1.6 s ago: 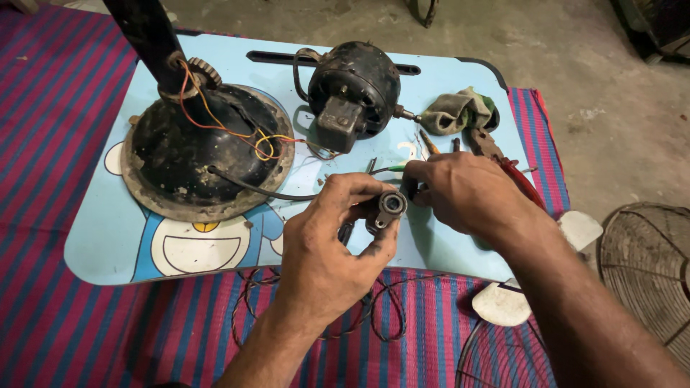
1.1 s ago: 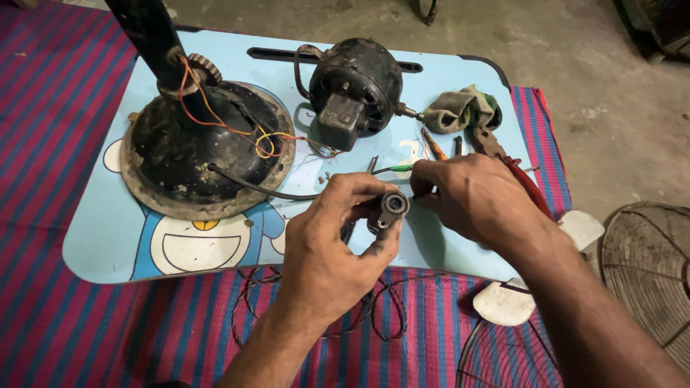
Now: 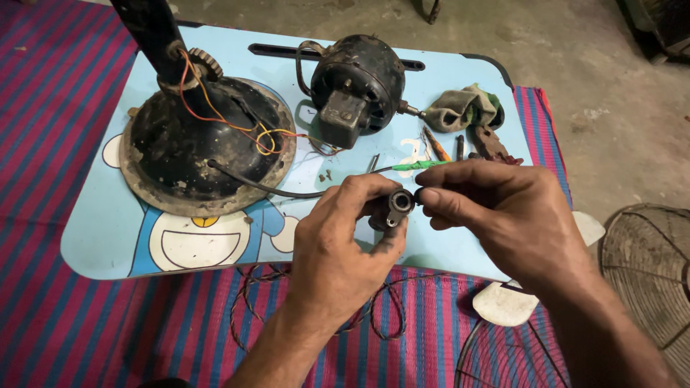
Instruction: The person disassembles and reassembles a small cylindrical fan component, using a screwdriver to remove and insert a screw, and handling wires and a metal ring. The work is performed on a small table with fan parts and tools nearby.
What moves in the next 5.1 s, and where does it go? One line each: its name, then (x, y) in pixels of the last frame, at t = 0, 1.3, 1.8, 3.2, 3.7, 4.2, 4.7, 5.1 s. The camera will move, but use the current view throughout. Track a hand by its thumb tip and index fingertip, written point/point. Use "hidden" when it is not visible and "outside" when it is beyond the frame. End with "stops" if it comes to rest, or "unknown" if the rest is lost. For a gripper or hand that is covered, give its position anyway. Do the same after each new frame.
U-shaped metal fan bracket with cylindrical socket: (396, 206) (398, 212) (397, 208) (402, 210) (404, 214) (404, 219) stops
left hand: (404, 215)/(391, 187) (403, 223)/(394, 192) (402, 220)/(396, 189) (411, 221)/(401, 187) (413, 224)/(406, 193) (414, 228)/(414, 205) (416, 231)/(409, 215) (418, 235)/(411, 214)
right hand: (434, 197)/(429, 178) (426, 210)/(428, 185) (451, 198)/(448, 176) (432, 200)/(428, 192) (431, 202)/(424, 188) (435, 206)/(429, 186) (438, 215)/(427, 197) (432, 227)/(429, 207)

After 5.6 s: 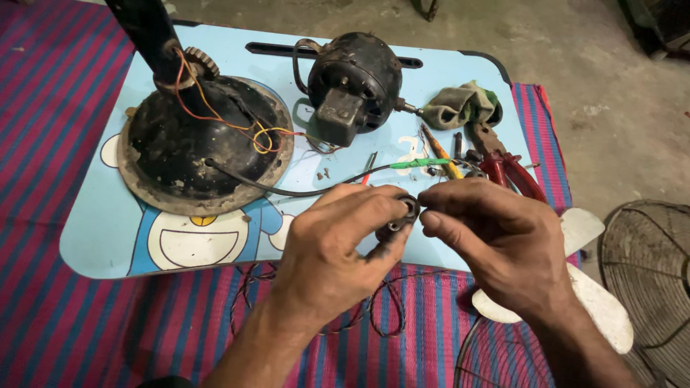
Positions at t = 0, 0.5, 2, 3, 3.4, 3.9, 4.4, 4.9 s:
U-shaped metal fan bracket with cylindrical socket: (400, 214) (388, 200) (379, 196) (358, 181) stops
left hand: (411, 227)/(407, 208) (392, 214)/(388, 190) (389, 207)/(384, 186) (362, 190)/(348, 176) (355, 189)/(343, 175) stops
right hand: (432, 223)/(429, 199) (415, 223)/(415, 201) (423, 201)/(428, 191) (397, 223)/(395, 202) (398, 221)/(394, 204) (395, 219)/(397, 207) (412, 207)/(414, 201) (418, 200)/(419, 196)

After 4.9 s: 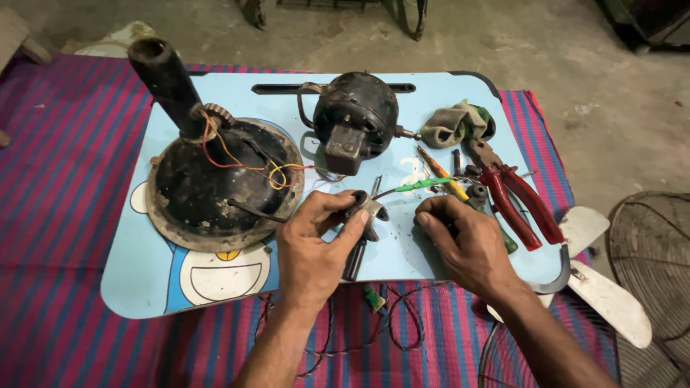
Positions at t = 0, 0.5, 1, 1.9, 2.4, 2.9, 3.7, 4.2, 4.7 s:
U-shaped metal fan bracket with cylindrical socket: (368, 209) (383, 207) (388, 210) (389, 211) (391, 213) (394, 213) (396, 213) (396, 212) (391, 209)
left hand: (363, 215)/(354, 204) (387, 218)/(374, 203) (397, 222)/(389, 208) (397, 224)/(389, 209) (399, 225)/(393, 210) (398, 226)/(393, 211) (399, 228)/(395, 211) (398, 227)/(396, 208) (393, 222)/(390, 204)
right hand: (423, 219)/(423, 214) (431, 212)/(432, 215) (432, 206)/(433, 211) (433, 215)/(439, 205) (432, 212)/(444, 201) (423, 207)/(421, 197) (420, 215)/(424, 190) (418, 222)/(417, 199) (423, 218)/(423, 201)

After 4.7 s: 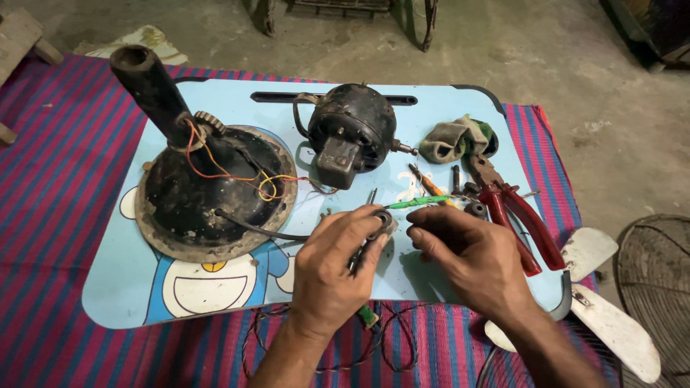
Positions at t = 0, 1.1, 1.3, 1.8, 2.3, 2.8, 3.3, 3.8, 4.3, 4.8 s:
U-shaped metal fan bracket with cylindrical socket: (381, 225) (389, 211) (391, 210) (387, 208) (381, 209) (376, 210) (381, 214) stops
left hand: (383, 239)/(379, 220) (362, 199)/(363, 193) (362, 200)/(369, 198) (354, 201)/(369, 200) (351, 205)/(365, 207) (345, 207)/(358, 206) (350, 211)/(366, 207) (352, 213)/(365, 209) (358, 212)/(371, 212) (356, 211)/(369, 206)
right hand: (415, 235)/(416, 216) (434, 219)/(427, 202) (435, 216)/(427, 199) (428, 214)/(420, 195) (437, 214)/(432, 192) (425, 234)/(439, 206) (403, 223)/(406, 216) (395, 221)/(389, 193) (410, 223)/(385, 168) (414, 220)/(383, 167)

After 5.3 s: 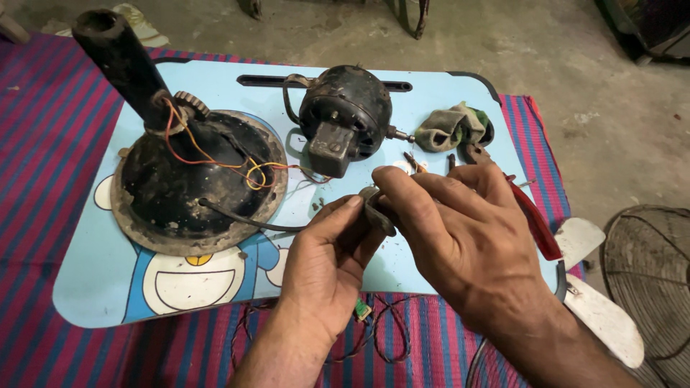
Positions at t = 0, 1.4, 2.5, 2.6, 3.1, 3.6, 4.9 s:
U-shaped metal fan bracket with cylindrical socket: (376, 209) (381, 207) (382, 206) (382, 206) (382, 207) (381, 207) (397, 207)
left hand: (348, 202)/(359, 199) (345, 198)/(361, 193) (349, 196)/(365, 190) (349, 195)/(367, 190) (351, 194)/(368, 193) (350, 195)/(366, 193) (362, 194)/(374, 197)
right hand: (404, 213)/(386, 162) (418, 220)/(420, 181) (418, 230)/(407, 187) (420, 232)/(405, 185) (422, 233)/(400, 189) (426, 231)/(397, 191) (438, 238)/(400, 190)

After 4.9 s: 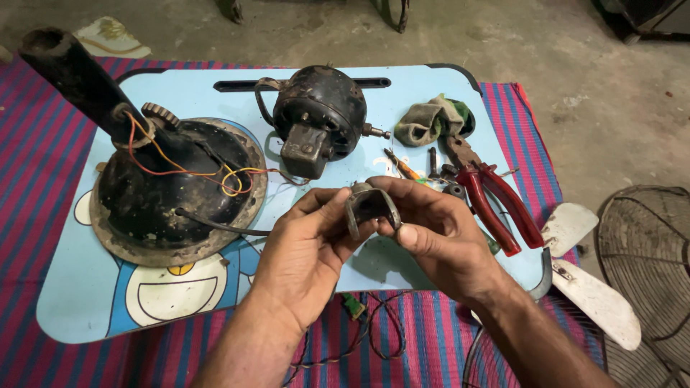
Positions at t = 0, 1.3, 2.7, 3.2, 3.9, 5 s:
U-shaped metal fan bracket with cylindrical socket: (370, 205) (374, 207) (398, 188) (410, 166) (413, 145) (409, 134)
left hand: (335, 194)/(348, 196) (342, 196)/(358, 195) (370, 185)/(369, 183) (389, 167)/(386, 166) (397, 142)/(397, 145) (396, 132)/(393, 135)
right hand: (406, 234)/(374, 187) (413, 232)/(371, 193) (397, 222)/(407, 168) (412, 196)/(421, 148) (420, 176)/(430, 133) (418, 163)/(422, 121)

